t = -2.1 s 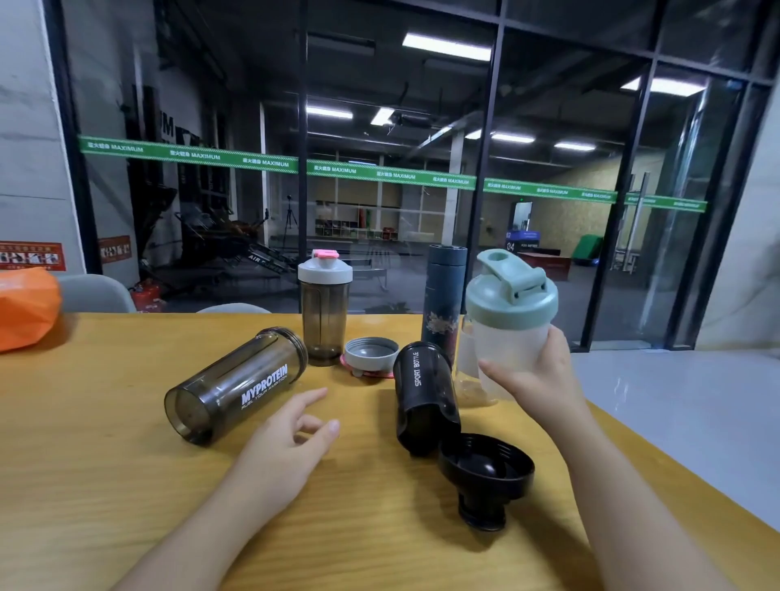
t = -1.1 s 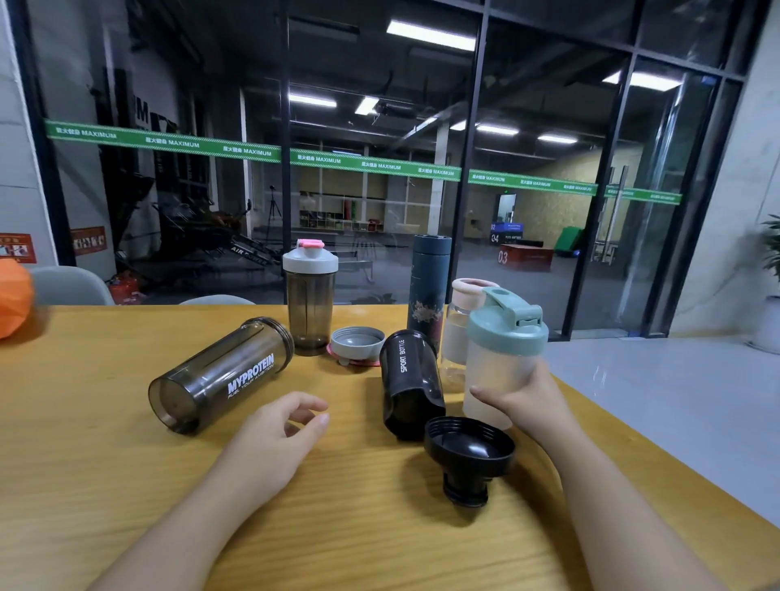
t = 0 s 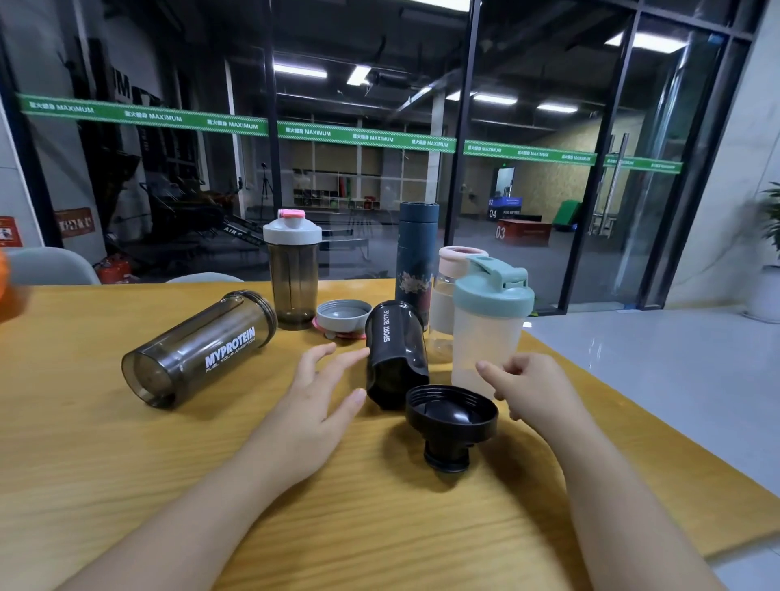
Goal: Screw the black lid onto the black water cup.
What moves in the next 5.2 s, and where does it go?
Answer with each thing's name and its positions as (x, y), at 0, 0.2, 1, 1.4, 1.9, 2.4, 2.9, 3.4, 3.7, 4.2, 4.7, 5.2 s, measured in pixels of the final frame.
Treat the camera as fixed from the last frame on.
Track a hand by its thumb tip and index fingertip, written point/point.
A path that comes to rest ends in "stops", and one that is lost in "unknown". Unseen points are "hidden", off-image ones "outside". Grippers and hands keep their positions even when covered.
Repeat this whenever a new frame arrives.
black sport bottle cup: (396, 353) (396, 353) (390, 339) (318, 329) (253, 336) (280, 353) (270, 352) (272, 354) (270, 358) (270, 360) (273, 365) (283, 365)
black lid with loop handle: (451, 424) (451, 424) (452, 422) (420, 389) (355, 353) (382, 324) (372, 325) (371, 329) (375, 331) (373, 335) stops
left hand: (364, 388)/(375, 349) (387, 356)/(375, 319) (375, 337)/(374, 351) (275, 327)/(282, 332) (174, 332)/(199, 320) (214, 339)/(245, 327) (194, 327)/(232, 324) (196, 329)/(233, 327) (222, 349)/(236, 328) (221, 342)/(245, 339) (231, 364)/(243, 329) (247, 338)/(252, 342)
right hand: (478, 359)/(498, 389) (462, 364)/(483, 402) (457, 383)/(459, 404) (433, 352)/(419, 366) (380, 310)/(374, 318) (369, 318)/(385, 309) (354, 320)/(370, 300) (336, 354)/(344, 307) (339, 378)/(347, 305) (343, 389)/(346, 301) (343, 371)/(342, 320) (348, 366)/(349, 316)

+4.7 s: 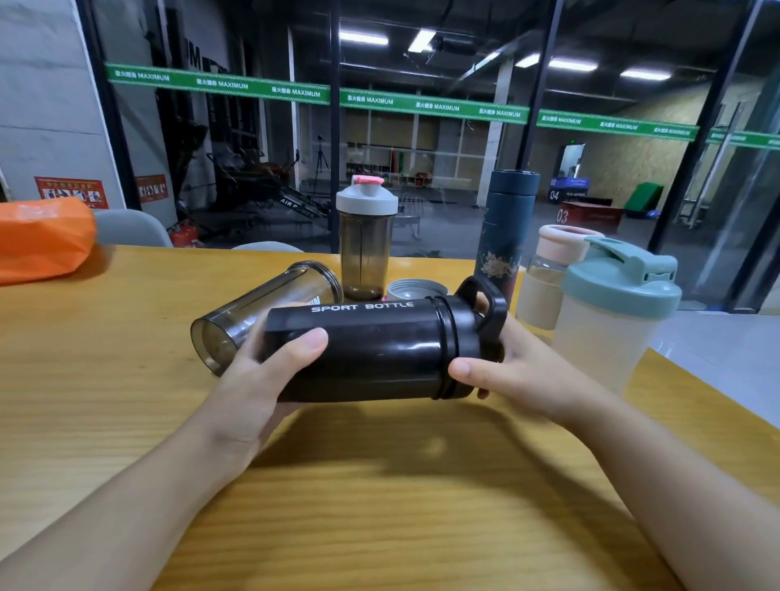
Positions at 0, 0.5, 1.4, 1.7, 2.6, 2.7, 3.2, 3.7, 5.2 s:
black sport bottle cup: (361, 351) (369, 351) (373, 345) (389, 350) (381, 348) (386, 350) (387, 352) (382, 354) (387, 345)
black lid with loop handle: (477, 335) (480, 332) (482, 322) (489, 322) (482, 321) (484, 322) (484, 330) (482, 327) (485, 320)
left hand: (320, 348)/(326, 306) (334, 317)/(332, 321) (290, 312)/(330, 327) (339, 354)/(354, 344) (313, 337)/(345, 344) (316, 340)/(345, 347) (339, 368)/(337, 312) (342, 359)/(346, 344) (329, 323)/(340, 312)
right hand: (446, 367)/(437, 304) (452, 362)/(446, 300) (447, 364)/(459, 282) (464, 336)/(460, 304) (456, 352)/(457, 294) (460, 346)/(453, 297) (453, 329)/(455, 323) (463, 342)/(453, 307) (462, 339)/(459, 313)

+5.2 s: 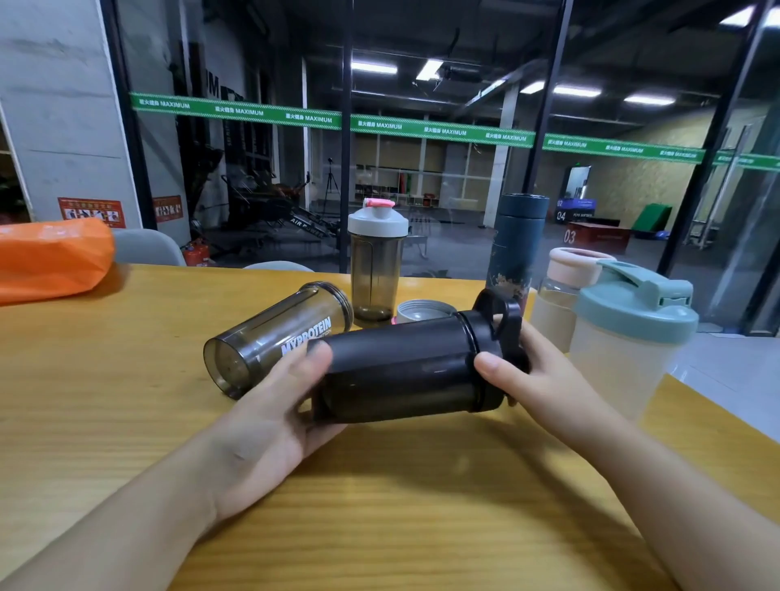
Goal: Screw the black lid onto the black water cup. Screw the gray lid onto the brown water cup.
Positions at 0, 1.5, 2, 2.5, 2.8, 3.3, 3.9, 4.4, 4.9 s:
black sport bottle cup: (400, 369) (394, 354) (402, 350) (459, 326) (489, 331) (486, 341) (489, 330) stops
black lid with loop handle: (498, 345) (498, 320) (475, 285) (518, 251) (520, 252) (496, 268) stops
left hand: (344, 347)/(352, 335) (351, 408)/(348, 320) (379, 411)/(349, 344) (378, 390)/(352, 331) (321, 382)/(329, 356) (299, 383)/(279, 312) (277, 379)/(251, 322) (289, 375)/(255, 319) (288, 369)/(250, 315)
right hand: (477, 364)/(472, 337) (484, 345)/(487, 302) (418, 381)/(415, 363) (452, 351)/(471, 309) (469, 346)/(520, 293) (465, 348)/(521, 291) (472, 335)/(517, 314) (469, 359)/(524, 332) (417, 368)/(431, 329)

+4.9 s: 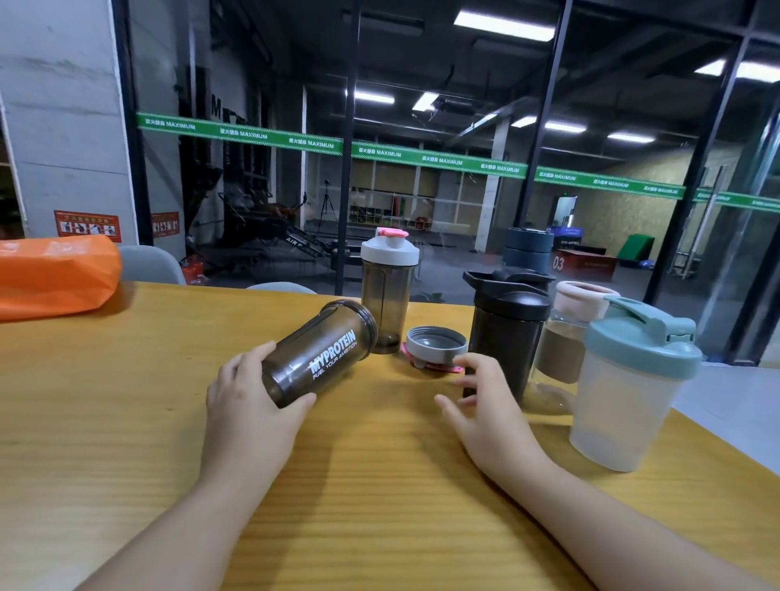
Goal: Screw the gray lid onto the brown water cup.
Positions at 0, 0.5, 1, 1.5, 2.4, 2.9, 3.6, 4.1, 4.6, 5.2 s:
brown MYPROTEIN cup: (311, 356) (310, 340) (312, 332) (311, 327) (321, 355) (336, 369) (326, 373) (323, 379) (323, 383) (326, 388)
gray lid with pink cap: (434, 349) (434, 349) (429, 343) (400, 340) (422, 351) (431, 359) (425, 361) (422, 365) (422, 370) (424, 375)
left hand: (307, 395)/(271, 340) (305, 363)/(271, 340) (285, 345)/(289, 351) (263, 337)/(275, 347) (245, 337)/(271, 344) (254, 340)/(275, 350) (251, 338)/(276, 363) (248, 340)/(271, 364) (246, 345)/(271, 370) (249, 346)/(273, 371)
right hand: (433, 396)/(447, 357) (407, 348)/(421, 360) (428, 337)/(425, 360) (398, 371)/(411, 356) (411, 359)/(419, 334) (416, 349)/(405, 346) (413, 400)/(431, 346) (407, 415)/(430, 342) (410, 408)/(410, 334) (426, 389)/(405, 363)

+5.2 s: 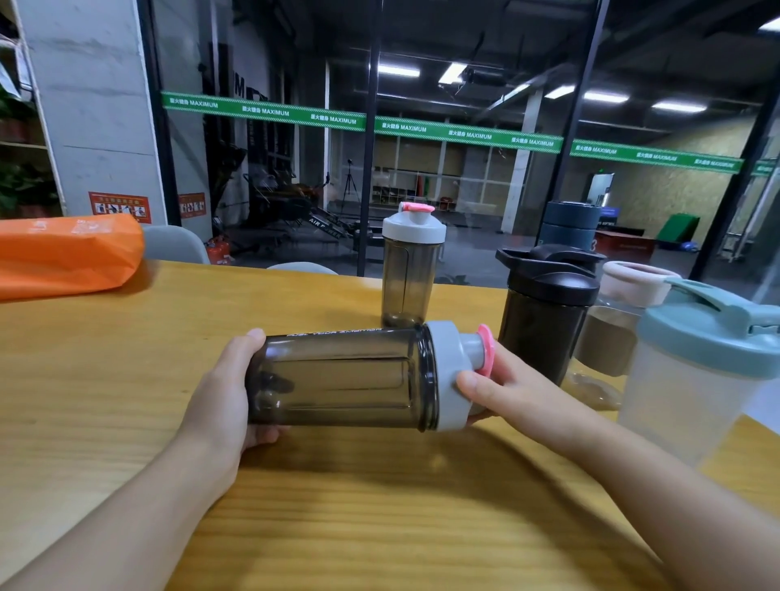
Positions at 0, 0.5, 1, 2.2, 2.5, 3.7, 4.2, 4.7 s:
brown MYPROTEIN cup: (341, 379) (351, 373) (355, 367) (361, 365) (359, 364) (356, 360) (364, 356) (411, 340)
gray lid with pink cap: (457, 372) (467, 366) (472, 367) (478, 361) (478, 360) (478, 356) (480, 353) (502, 256)
left hand: (261, 328)/(286, 355) (270, 327)/(298, 355) (269, 335)/(300, 327) (304, 339)/(312, 311) (311, 370)/(308, 306) (310, 345)/(313, 337) (319, 383)/(309, 299) (353, 343)/(400, 367)
right hand: (455, 382)/(429, 350) (443, 383)/(455, 300) (450, 349)/(424, 366) (457, 379)/(467, 311) (456, 376)/(489, 297) (461, 367)/(478, 293) (460, 354)/(472, 297) (418, 359)/(401, 334)

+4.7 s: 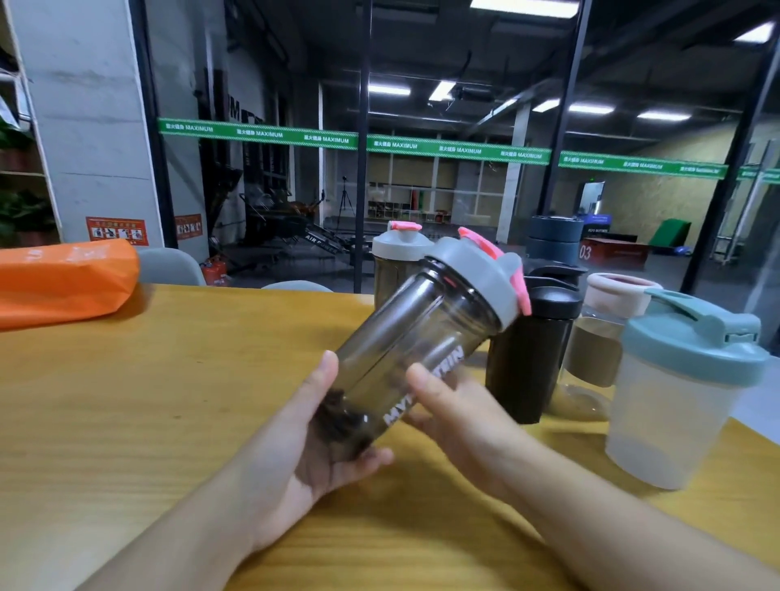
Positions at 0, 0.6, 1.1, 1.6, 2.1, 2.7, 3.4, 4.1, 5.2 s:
brown MYPROTEIN cup: (397, 359) (426, 350) (397, 377) (382, 390) (378, 382) (383, 395) (395, 401) (395, 401) (396, 409)
gray lid with pink cap: (483, 275) (405, 238) (308, 336) (287, 360) (268, 364) (266, 382) (274, 390) (272, 390) (272, 398)
left hand: (339, 366)/(388, 387) (333, 388)/(310, 327) (333, 397)/(304, 327) (321, 388)/(296, 315) (297, 394)/(287, 328) (298, 413)/(271, 304) (299, 378)/(281, 318) (287, 347)/(284, 314) (300, 346)/(302, 330)
right hand: (402, 379)/(390, 352) (401, 365)/(442, 313) (370, 436)/(411, 335) (371, 441)/(396, 349) (440, 355)/(412, 378) (432, 376)/(407, 399) (438, 420)/(429, 375) (439, 453)/(441, 362) (439, 473)/(447, 375)

